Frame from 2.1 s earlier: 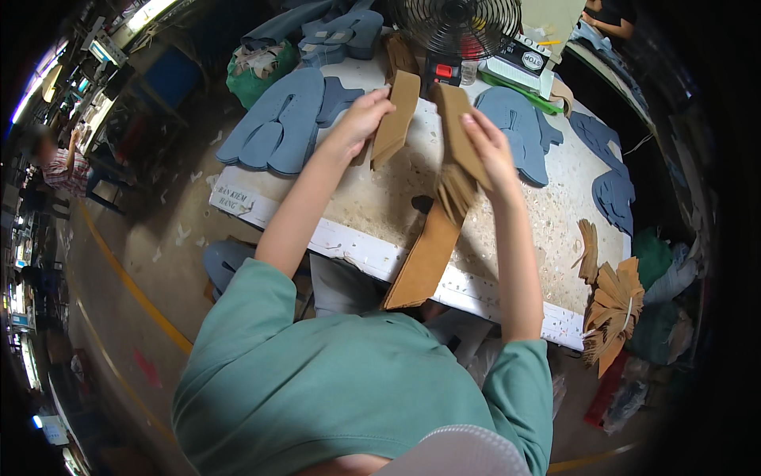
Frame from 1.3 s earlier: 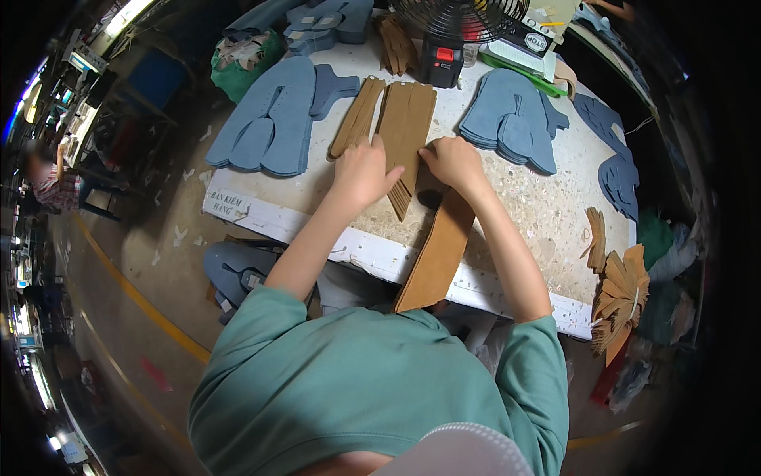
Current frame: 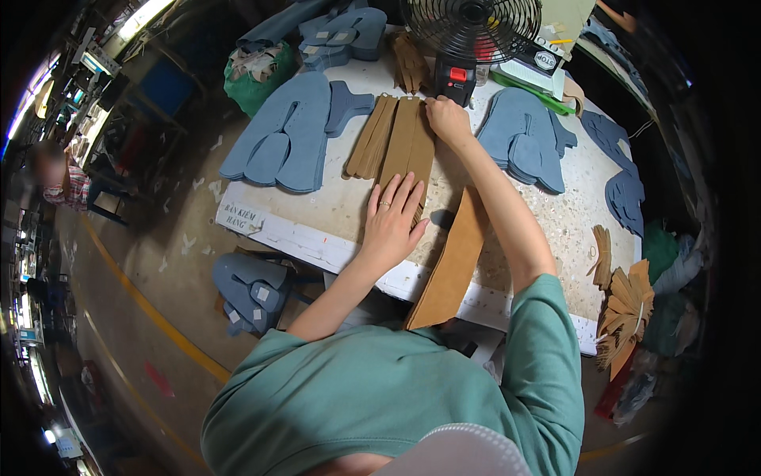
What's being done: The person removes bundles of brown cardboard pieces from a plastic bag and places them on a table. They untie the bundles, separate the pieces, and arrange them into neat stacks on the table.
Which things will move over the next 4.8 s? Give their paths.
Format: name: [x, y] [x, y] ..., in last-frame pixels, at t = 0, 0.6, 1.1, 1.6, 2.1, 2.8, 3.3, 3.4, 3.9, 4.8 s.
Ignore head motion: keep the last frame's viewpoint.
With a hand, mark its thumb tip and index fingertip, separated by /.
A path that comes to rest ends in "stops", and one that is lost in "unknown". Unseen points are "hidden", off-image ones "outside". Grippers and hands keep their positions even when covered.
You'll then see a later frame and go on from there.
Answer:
stack of medium brown strips: [422, 149] [421, 165] stops
stack of wide brown strips: [453, 262] [453, 262] [456, 267] [477, 284] [473, 282] [472, 269] [465, 265] [466, 265] [370, 253] [290, 222]
stack of wide brown strips: hidden hidden hidden hidden hidden [495, 280] [496, 289] [500, 282] [442, 268] [326, 241]
right hand: [427, 106]/[428, 106] [451, 141]/[449, 126] [449, 255]/[469, 227] [493, 252]/[503, 231] [481, 256]/[502, 231] [488, 262]/[504, 234] [504, 267]/[513, 247] [505, 269]/[517, 251] [452, 246]/[461, 213] [344, 231]/[348, 210]

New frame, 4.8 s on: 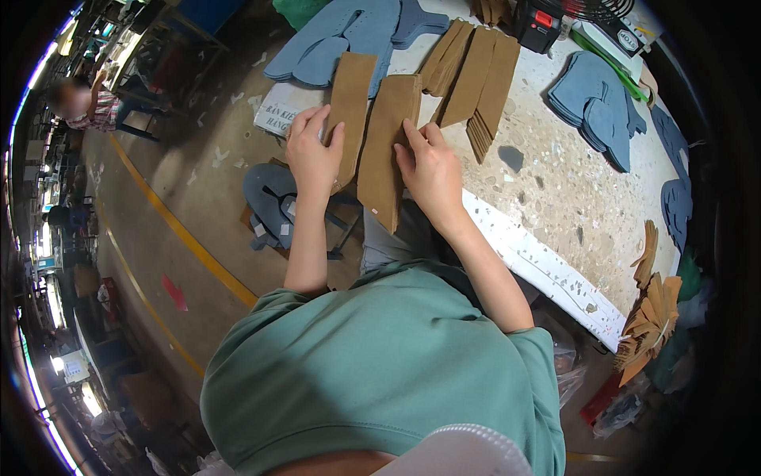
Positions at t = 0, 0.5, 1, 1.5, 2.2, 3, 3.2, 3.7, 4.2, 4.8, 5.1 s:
stack of wide brown strips: [347, 119] [372, 105] stops
stack of wide brown strips: [385, 149] [416, 170] stops
wide brown strip: hidden [413, 151] [588, 256] [546, 215] stops
wide brown strip: hidden [351, 118] [365, 114] [516, 188] [503, 190] stops
medium brown strip: hidden hidden hidden hidden hidden [520, 63] [587, 122] [647, 183] [577, 220] [570, 225] [571, 234]
medium brown strip: hidden hidden hidden hidden hidden [464, 80] [457, 44] [611, 123] [566, 219] [562, 217] [557, 219]
left hand: [339, 126]/[328, 108] [339, 119]/[331, 104] [360, 88]/[362, 70] [503, 193]/[514, 167] [454, 118]/[456, 104] [453, 104]/[450, 93] [472, 61]/[472, 55] [644, 84]/[647, 77] [521, 279]/[536, 276] [521, 292]/[546, 259] unknown
right hand: [401, 147]/[408, 125] [432, 144]/[434, 136] [599, 228]/[597, 208] [553, 226]/[566, 202] [546, 187]/[550, 169] [541, 97]/[542, 93] [632, 114]/[631, 106] [675, 210]/[676, 200] [575, 270]/[571, 263] [566, 254]/[570, 243] [563, 267]/[576, 246]

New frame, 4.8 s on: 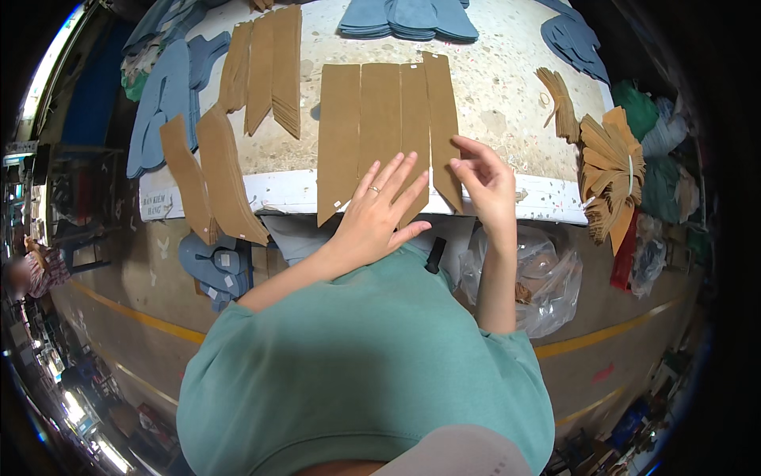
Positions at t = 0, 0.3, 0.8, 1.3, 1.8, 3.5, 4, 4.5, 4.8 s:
medium brown strip: [444, 129] [452, 135] [444, 135] [448, 156] stops
medium brown strip: [414, 129] [420, 148] stops
narrow brown strip: hidden hidden hidden hidden [234, 57] [320, 52] [380, 157] [380, 168] [383, 166]
narrow brown strip: hidden hidden hidden hidden [246, 48] [418, 27] [413, 148] [406, 169] [407, 166]
right hand: [454, 160]/[454, 146] [460, 174]/[463, 145] [460, 169]/[456, 145] [266, 89]/[259, 86] [247, 103]/[246, 91] outside [426, 202]/[423, 199] [446, 142]/[447, 137] [410, 111]/[417, 96]

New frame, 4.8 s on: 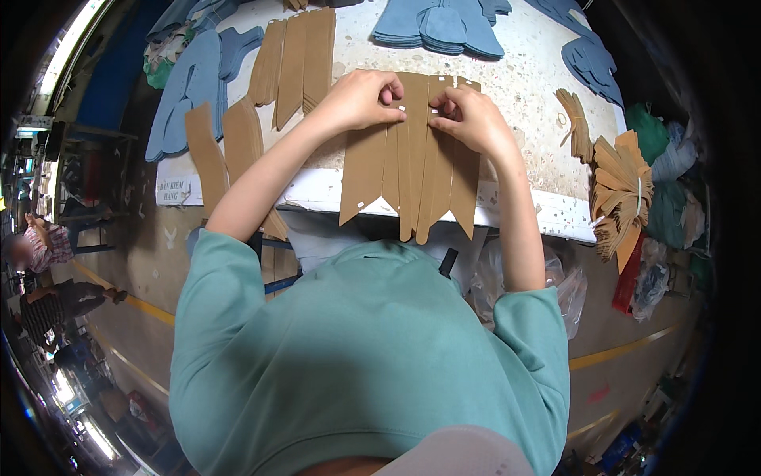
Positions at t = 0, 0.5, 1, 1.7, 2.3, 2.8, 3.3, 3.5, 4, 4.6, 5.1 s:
medium brown strip: [466, 173] [466, 173] [466, 173] [466, 173] [466, 173] [466, 173] [467, 156] [467, 160] [440, 154] stops
medium brown strip: [442, 173] [442, 173] [442, 173] [442, 173] [442, 173] [442, 173] [442, 173] [442, 173] [442, 173] [442, 173] [435, 156]
narrow brown strip: [405, 173] [412, 161] [419, 152] [564, 92] [540, 166] stops
narrow brown strip: [428, 175] [427, 171] [423, 155] [566, 93] [541, 166] stops
left hand: [401, 114]/[394, 97] [413, 97]/[412, 94] [412, 88]/[415, 87] [537, 107]/[539, 133] [541, 227]/[541, 245] [467, 85]/[469, 91] [460, 85]/[459, 72] [466, 95]/[464, 76] [440, 84]/[440, 75] [434, 75]/[435, 68] [430, 80]/[429, 71]
right hand: [434, 122]/[442, 108] [430, 108]/[427, 98] [429, 94]/[428, 80] [580, 73]/[578, 67] [539, 112]/[541, 109] [561, 136]/[562, 126] [487, 212]/[494, 220] [460, 227]/[460, 237] [440, 228]/[430, 240] [433, 224]/[422, 234] [432, 218]/[423, 229]

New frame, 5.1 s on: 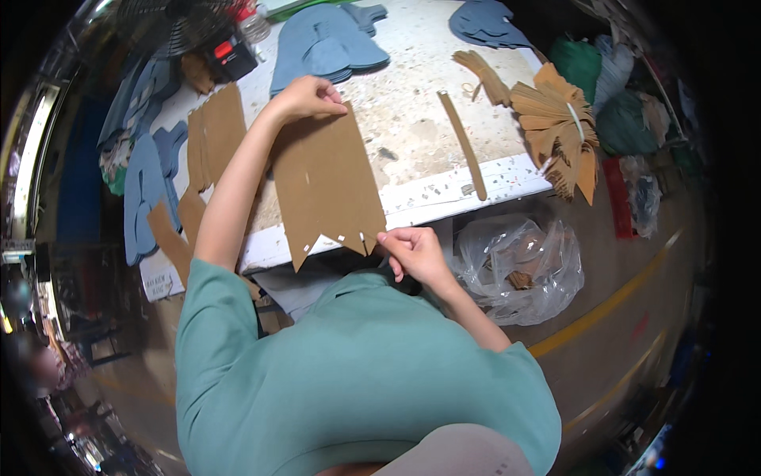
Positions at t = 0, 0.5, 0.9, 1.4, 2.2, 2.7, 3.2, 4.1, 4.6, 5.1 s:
wide brown strip: [331, 184] [331, 184] [331, 184] [330, 186] [299, 196] [371, 158] [504, 160] [495, 139] stops
wide brown strip: [294, 196] [294, 196] [294, 196] [294, 196] [285, 204] [367, 163] [506, 161] [497, 143] hidden hidden
medium brown strip: [361, 176] [409, 158] [440, 159] stops
medium brown strip: [358, 180] [407, 162] [439, 163] stops
small tied bundle of brown strips: [484, 76] [484, 76] [484, 76] [484, 76] [484, 76] [484, 76] [484, 76] [484, 76] [482, 61] [466, 52]
left hand: [338, 111]/[335, 104] [384, 91]/[383, 77] [414, 88]/[409, 79] [320, 125]/[316, 112] [284, 135]/[284, 117] [351, 88]/[346, 83] [476, 102]/[467, 95] [462, 65]/[457, 64] [353, 246]/[345, 222] [202, 238]/[202, 234]
right hand: [378, 236]/[376, 248] [433, 223]/[428, 233] [465, 214]/[448, 233] [364, 249]/[358, 260] [315, 263]/[309, 272] [385, 224]/[371, 239] [531, 215]/[515, 223] [514, 200]/[502, 216] [470, 61]/[484, 61] [471, 76]/[472, 64]

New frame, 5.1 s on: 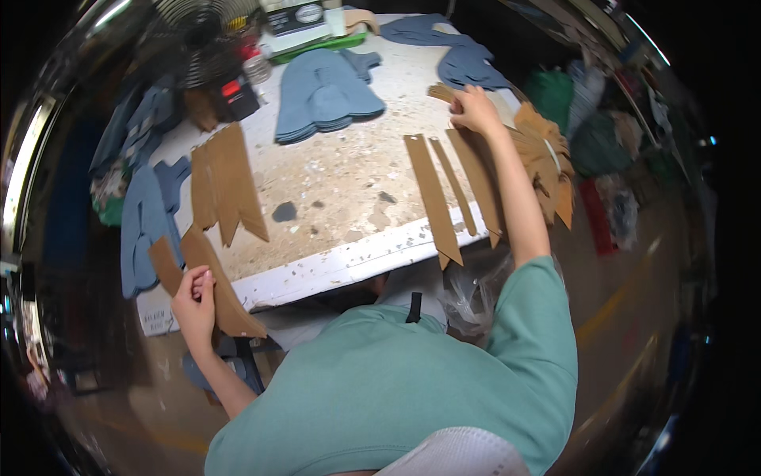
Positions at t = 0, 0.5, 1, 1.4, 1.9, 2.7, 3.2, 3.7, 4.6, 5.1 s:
small tied bundle of brown strips: [452, 98] [430, 97] [443, 100] stops
wide brown strip: hidden hidden hidden [215, 291] [215, 291] [215, 291] [213, 292] [286, 268] [345, 209] [345, 209]
wide brown strip: hidden hidden hidden [186, 286] [186, 286] [186, 286] [186, 286] [186, 286] [168, 300] [271, 212]
left hand: [206, 275]/[205, 272] [196, 269]/[198, 263] [190, 262]/[185, 252] [161, 266]/[159, 259] [191, 245]/[180, 236] [187, 293]/[172, 295] [187, 294]/[176, 299] [188, 295]/[179, 299] [147, 295]/[139, 284] [273, 231]/[260, 202]
right hand: [456, 119]/[457, 108] [440, 101]/[433, 90] [322, 231]/[303, 218] [288, 281]/[277, 278] [286, 281]/[276, 277] [238, 306]/[229, 278] [231, 299]/[232, 289] [293, 235]/[287, 220] [369, 216]/[361, 196] [362, 213]/[354, 195]

